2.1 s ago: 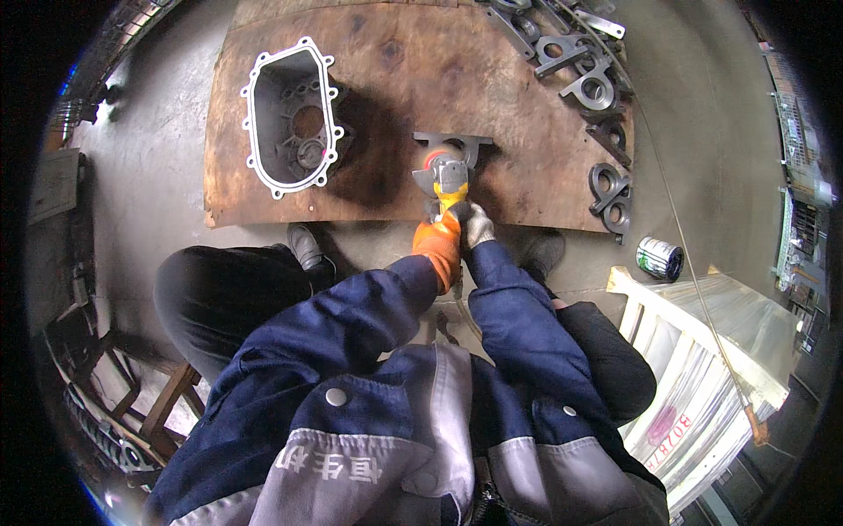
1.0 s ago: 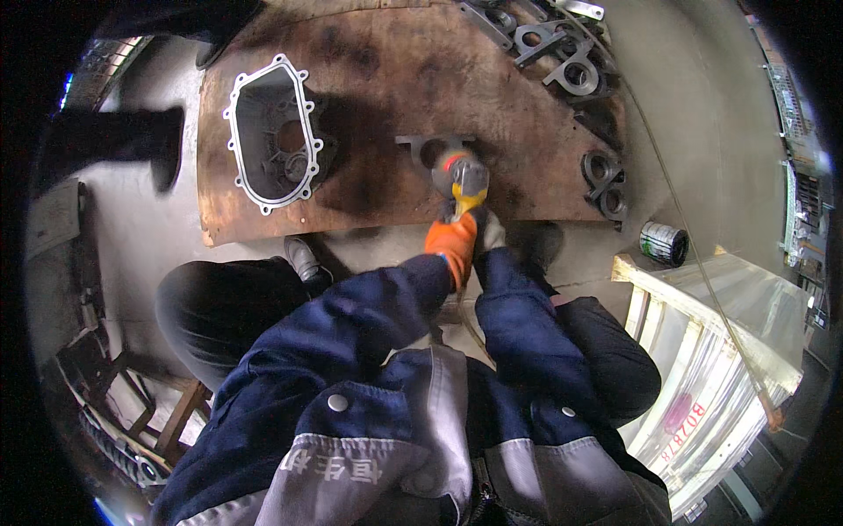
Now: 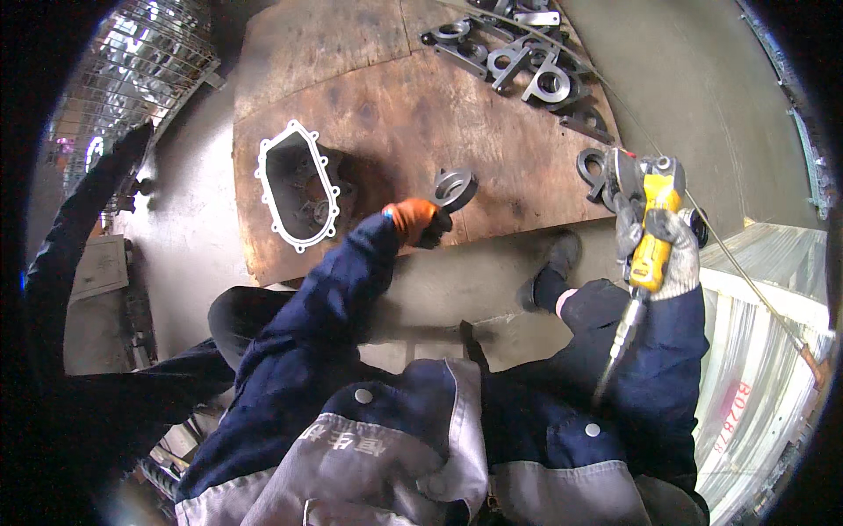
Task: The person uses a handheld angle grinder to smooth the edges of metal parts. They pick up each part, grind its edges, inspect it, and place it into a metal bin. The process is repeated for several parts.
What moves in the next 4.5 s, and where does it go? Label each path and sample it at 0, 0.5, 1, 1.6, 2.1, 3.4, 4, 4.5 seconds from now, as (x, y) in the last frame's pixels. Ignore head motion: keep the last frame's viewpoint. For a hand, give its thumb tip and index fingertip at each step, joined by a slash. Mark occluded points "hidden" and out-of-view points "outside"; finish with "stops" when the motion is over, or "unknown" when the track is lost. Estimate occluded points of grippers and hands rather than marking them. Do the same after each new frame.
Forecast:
yellow angle grinder: (657, 210) (657, 194) (602, 199) (582, 175) (583, 172) (503, 186) (465, 200) (458, 239)
dark metal bearing bracket: (452, 192) (419, 268) (402, 294) (392, 255) (336, 265) (313, 206) (323, 201) (315, 209)
left hand: (447, 230)/(451, 229) (396, 362)/(408, 278) (357, 372)/(320, 292) (366, 338)/(360, 245) (325, 395)/(393, 302) (304, 223)/(293, 200) (335, 227)/(331, 234) (323, 229)/(294, 213)
right hand: (661, 217)/(630, 196) (660, 192)/(634, 150) (583, 204)/(579, 190) (557, 194)/(565, 182) (561, 190)/(564, 177) (487, 199)/(487, 193) (454, 228)/(455, 214) (454, 272)/(452, 257)

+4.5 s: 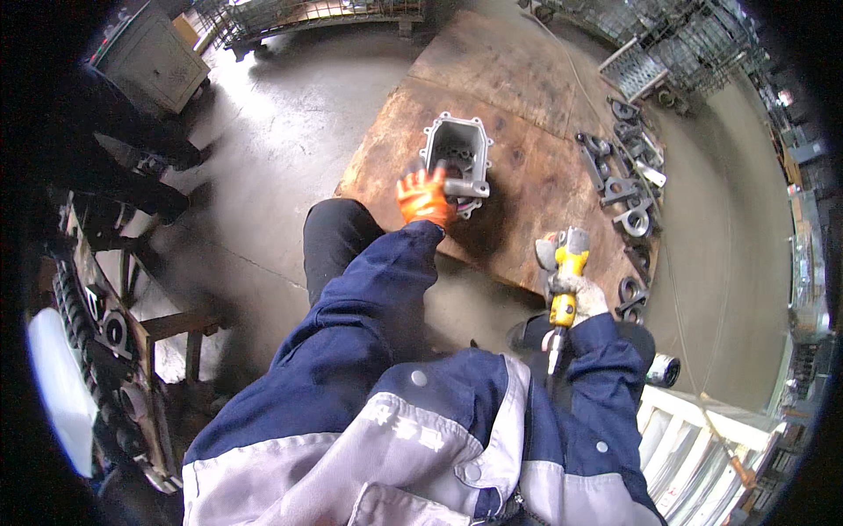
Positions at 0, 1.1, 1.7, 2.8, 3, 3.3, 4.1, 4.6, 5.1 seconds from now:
yellow angle grinder: (569, 267) (560, 226) (542, 250) (554, 253) (540, 245) (528, 242) (543, 256) (531, 251) (491, 230)
dark metal bearing bracket: (457, 188) (444, 209) stops
gray cast metal housing: (456, 160) (454, 181) stops
left hand: (450, 205)/(437, 178) (469, 239)/(477, 248) (521, 315)/(531, 307) (430, 236)/(426, 239) (459, 230)/(460, 239) (493, 331)/(519, 303) (533, 292)/(532, 297) (528, 290)/(528, 293) (498, 241)/(497, 265)
right hand: (557, 284)/(554, 276) (554, 234)/(550, 228) (535, 262)/(528, 256) (544, 263)/(541, 256) (527, 258)/(526, 253) (520, 259)/(515, 249) (533, 263)/(528, 262) (520, 260)/(515, 254) (487, 245)/(483, 242)

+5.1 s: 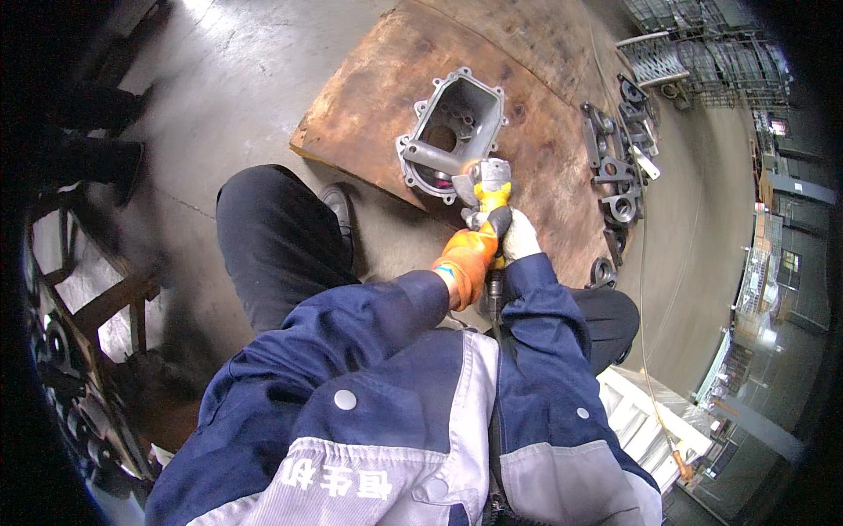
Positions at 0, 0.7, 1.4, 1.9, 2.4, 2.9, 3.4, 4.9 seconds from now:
yellow angle grinder: (491, 199) (486, 193) (458, 180) (458, 183) (459, 186) (463, 186) (498, 205) (475, 187)
left hand: (503, 219)/(490, 238) (501, 213)/(482, 236) (473, 198)/(456, 219) (474, 200)/(453, 225) (478, 205)/(461, 226) (479, 204)/(457, 220) (507, 229)/(494, 244) (496, 218)/(484, 230)
right hand: (484, 215)/(478, 209) (484, 203)/(470, 204) (447, 206)/(444, 192) (450, 207)/(444, 191) (457, 208)/(451, 198) (451, 205)/(447, 197) (495, 220)/(484, 216) (476, 197)/(463, 200)

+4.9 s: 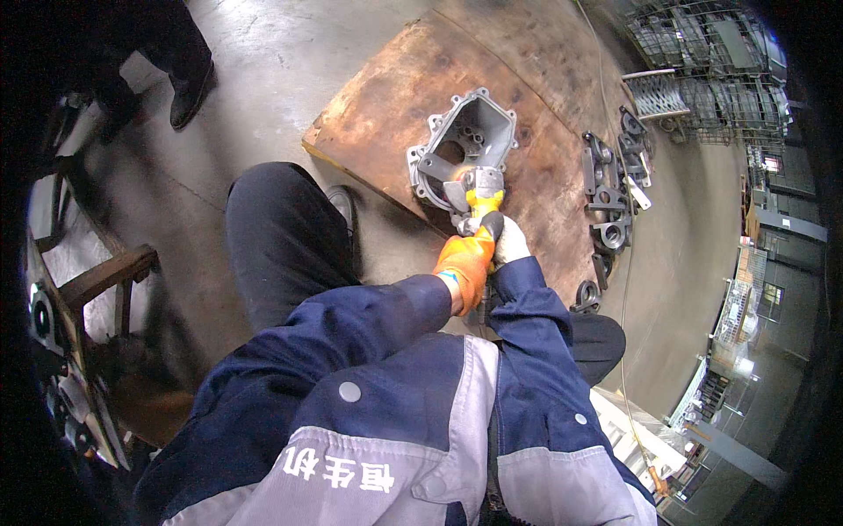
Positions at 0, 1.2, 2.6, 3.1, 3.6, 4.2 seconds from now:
yellow angle grinder: (482, 204) (534, 242) (541, 248) (519, 229) (505, 220) (512, 223)
left hand: (501, 236)/(487, 246) (514, 307)/(534, 295) (525, 270)/(526, 279) (519, 262)/(504, 264) (517, 250)/(500, 256) (526, 246)/(508, 260)
right hand: (480, 214)/(467, 215) (524, 233)/(514, 227) (531, 254)/(524, 247) (510, 237)/(498, 234) (497, 232)/(483, 230) (509, 233)/(494, 230)

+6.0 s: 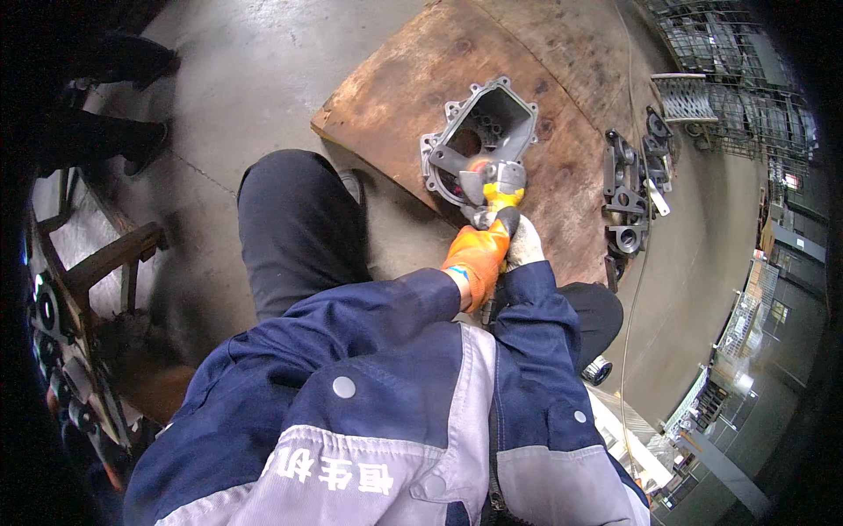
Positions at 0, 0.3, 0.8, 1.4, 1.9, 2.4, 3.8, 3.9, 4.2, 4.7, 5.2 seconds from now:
yellow angle grinder: (501, 199) (476, 188) (470, 188) (493, 200) (479, 195) (476, 193) (502, 219) (485, 201) (461, 189) (530, 243) (519, 232)
left hand: (510, 229)/(483, 240) (488, 206)/(467, 223) (478, 208)/(465, 222) (501, 220)/(479, 234) (489, 217)/(472, 233) (488, 214)/(472, 229) (511, 235)/(488, 245) (491, 223)/(475, 235) (472, 211)/(461, 225) (533, 260)/(507, 271) (524, 251)/(506, 265)
right hand: (492, 210)/(480, 210) (464, 205)/(458, 196) (459, 208)/(454, 197) (485, 212)/(475, 208) (474, 211)/(467, 207) (473, 205)/(459, 204) (502, 227)/(485, 225) (474, 217)/(466, 212) (447, 211)/(443, 204) (522, 253)/(512, 248) (512, 242)/(501, 240)

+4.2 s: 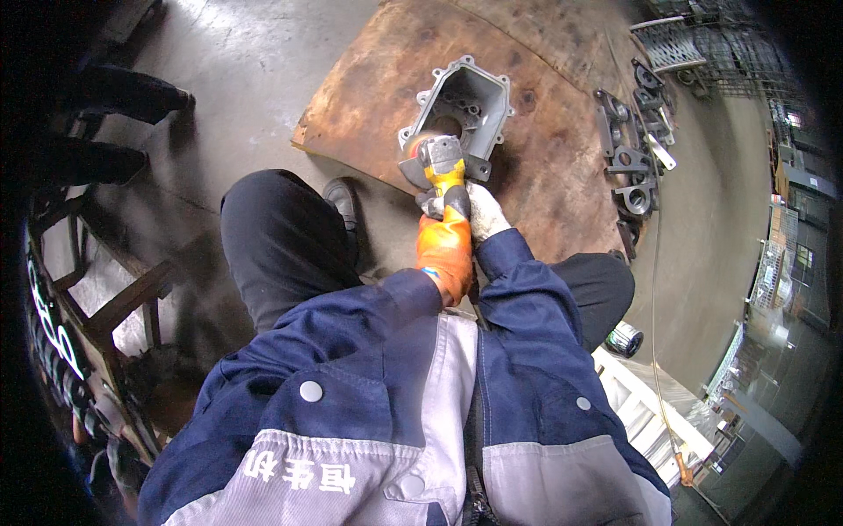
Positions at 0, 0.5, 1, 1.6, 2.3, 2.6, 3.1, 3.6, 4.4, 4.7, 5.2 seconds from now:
yellow angle grinder: (444, 176) (528, 219) (512, 210) (512, 208) (441, 170) (464, 176) (600, 202) (647, 241) (643, 226) (634, 230) (611, 273)
dark metal bearing bracket: (472, 166) (472, 166) (472, 166) (472, 166) (472, 166) (472, 166) (472, 166) (474, 163) (501, 319) (492, 259) (505, 207)
left hand: (455, 196)/(450, 212) (529, 236)/(507, 251) (516, 228)/(503, 246) (515, 229)/(493, 240) (450, 189)/(443, 208) (458, 196)/(456, 213) (486, 220)/(479, 203) (424, 157)/(423, 148) (444, 228)/(441, 230) (455, 231)/(439, 231) (495, 201)/(479, 186)
right hand: (435, 201)/(432, 195) (522, 231)/(512, 228) (509, 222)/(499, 221) (507, 220)/(493, 219) (442, 184)/(434, 188) (463, 187)/(451, 189) (592, 228)/(574, 201) (638, 247)/(631, 229) (637, 221)/(629, 202) (628, 231)/(621, 217) (598, 276)/(595, 269)

